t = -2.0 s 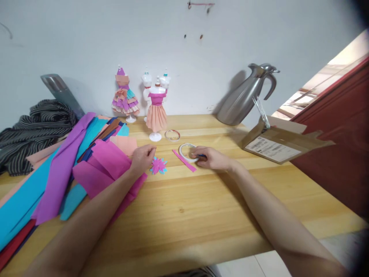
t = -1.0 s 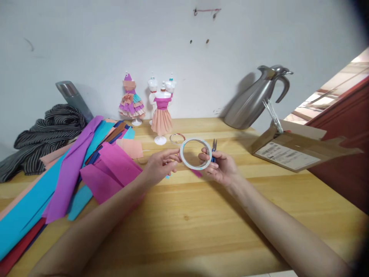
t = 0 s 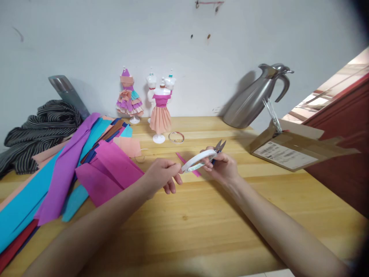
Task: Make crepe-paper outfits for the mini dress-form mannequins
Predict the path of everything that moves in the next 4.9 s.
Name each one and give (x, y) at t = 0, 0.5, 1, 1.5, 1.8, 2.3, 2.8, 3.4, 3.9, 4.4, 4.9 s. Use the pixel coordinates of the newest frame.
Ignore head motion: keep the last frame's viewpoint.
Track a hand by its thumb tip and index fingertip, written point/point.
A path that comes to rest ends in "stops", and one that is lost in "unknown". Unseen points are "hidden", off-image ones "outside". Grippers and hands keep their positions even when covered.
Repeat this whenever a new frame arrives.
white tape roll: (198, 160) (205, 150) (201, 151) (193, 148) (186, 154) (183, 157) (186, 158) (188, 170) (188, 162) (187, 151) (192, 156)
blue thread snips: (217, 151) (219, 151) (214, 154) (217, 155) (205, 171) (206, 170) (203, 171) (207, 170) (228, 161) (205, 174) (198, 172)
left hand: (183, 167)/(182, 174) (187, 163)/(183, 170) (189, 168)/(184, 171) (184, 168)/(184, 169) (181, 158)/(182, 163) (178, 159)/(181, 155) (184, 170)/(188, 170) (184, 170)/(181, 176) (183, 160)/(177, 166) (180, 151)/(175, 160) (187, 159)/(182, 169)
right hand: (212, 158)/(211, 157) (215, 153)/(212, 152) (209, 156)/(208, 154) (199, 159)/(198, 156) (191, 170)/(188, 168) (189, 168)/(185, 166) (189, 168)/(186, 170) (190, 172)/(185, 169) (237, 158)/(207, 161) (189, 174)/(190, 171) (186, 165)/(184, 167)

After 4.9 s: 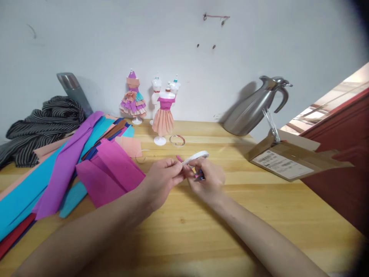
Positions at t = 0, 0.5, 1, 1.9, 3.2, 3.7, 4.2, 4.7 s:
white tape roll: (194, 158) (190, 155) (190, 150) (193, 156) (191, 154) (206, 196) (195, 169) (191, 178)
blue thread snips: (199, 175) (207, 176) (189, 177) (189, 174) (216, 147) (202, 159) (210, 153) (200, 158)
narrow pink paper strip: (193, 171) (193, 171) (193, 171) (193, 171) (193, 171) (199, 177) (208, 171) (208, 166)
left hand: (189, 161)/(184, 171) (183, 155)/(183, 162) (184, 152)/(180, 163) (187, 159)/(179, 172) (185, 161)/(177, 165) (192, 200)/(193, 205) (187, 181)/(187, 184) (192, 176)/(182, 177)
right hand: (188, 168)/(186, 169) (193, 168)/(198, 177) (186, 165)/(184, 182) (186, 162)/(189, 181) (210, 155)/(200, 144) (199, 166)/(196, 169) (202, 157)/(199, 156) (202, 153)/(198, 153)

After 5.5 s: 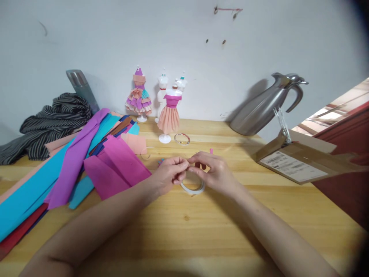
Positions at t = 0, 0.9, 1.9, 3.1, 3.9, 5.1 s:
left hand: (192, 160)/(187, 168) (187, 159)/(185, 162) (185, 152)/(182, 156) (168, 141)/(164, 144) (179, 147)/(178, 149) (179, 148)/(176, 153)
right hand: (190, 167)/(188, 165) (189, 158)/(190, 165) (193, 150)/(190, 151) (181, 140)/(179, 141) (182, 144)/(183, 150) (179, 152)/(179, 148)

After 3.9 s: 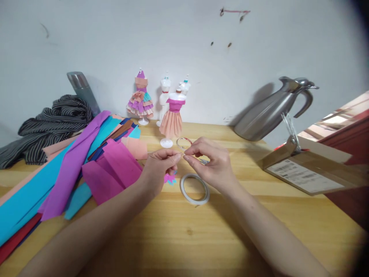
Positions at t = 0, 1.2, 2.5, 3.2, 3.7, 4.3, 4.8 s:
pink and blue paper flower: (171, 178) (171, 178) (171, 178) (171, 178) (171, 178) (164, 177) (163, 177)
left hand: (183, 156)/(181, 158) (183, 157)/(180, 163) (181, 156)/(183, 165) (174, 146)/(176, 158) (162, 160)/(163, 162) (162, 161)/(163, 164) (160, 163)/(163, 166)
right hand: (186, 153)/(187, 160) (183, 162)/(183, 157) (190, 162)/(190, 165) (187, 163)/(190, 166) (169, 176)/(171, 177) (171, 172)/(169, 177) (168, 176)/(168, 179)

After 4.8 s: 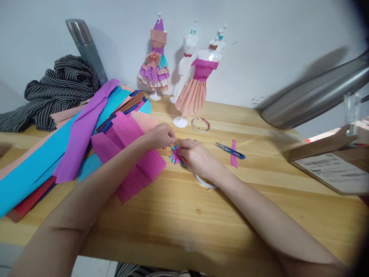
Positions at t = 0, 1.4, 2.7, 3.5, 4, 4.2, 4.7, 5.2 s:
pink and blue paper flower: (176, 156) (181, 158) stops
left hand: (172, 141)/(174, 145) (176, 155)/(175, 154) stops
right hand: (180, 155)/(179, 159) (185, 154)/(179, 159) (186, 153)/(179, 158) (186, 153)/(180, 157) (186, 153)/(183, 158) (186, 153)/(183, 158) (188, 148)/(183, 150) (183, 150)/(181, 152)

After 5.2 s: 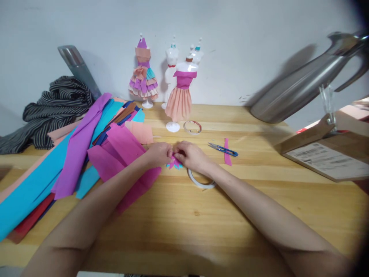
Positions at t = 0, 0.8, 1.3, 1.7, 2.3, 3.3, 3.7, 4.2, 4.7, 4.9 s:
pink and blue paper flower: (174, 162) (178, 154) (187, 141) (187, 139) (189, 139) (199, 126) (184, 149) (176, 162) (175, 158) (175, 155)
left hand: (170, 160)/(169, 160) (175, 153)/(171, 151) (179, 129)/(176, 134) (195, 143)/(185, 140) (197, 144)/(184, 141) (206, 127)/(197, 128) (192, 142)/(182, 148) (179, 151)/(175, 157) (176, 147)/(173, 152) (177, 146)/(176, 150)
right hand: (177, 154)/(175, 156) (179, 153)/(178, 147) (188, 140)/(185, 131) (191, 137)/(184, 125) (188, 140)/(190, 139) (198, 124)/(200, 125) (184, 147)/(188, 147) (177, 160)/(176, 161) (176, 156)/(175, 157) (177, 153)/(177, 155)

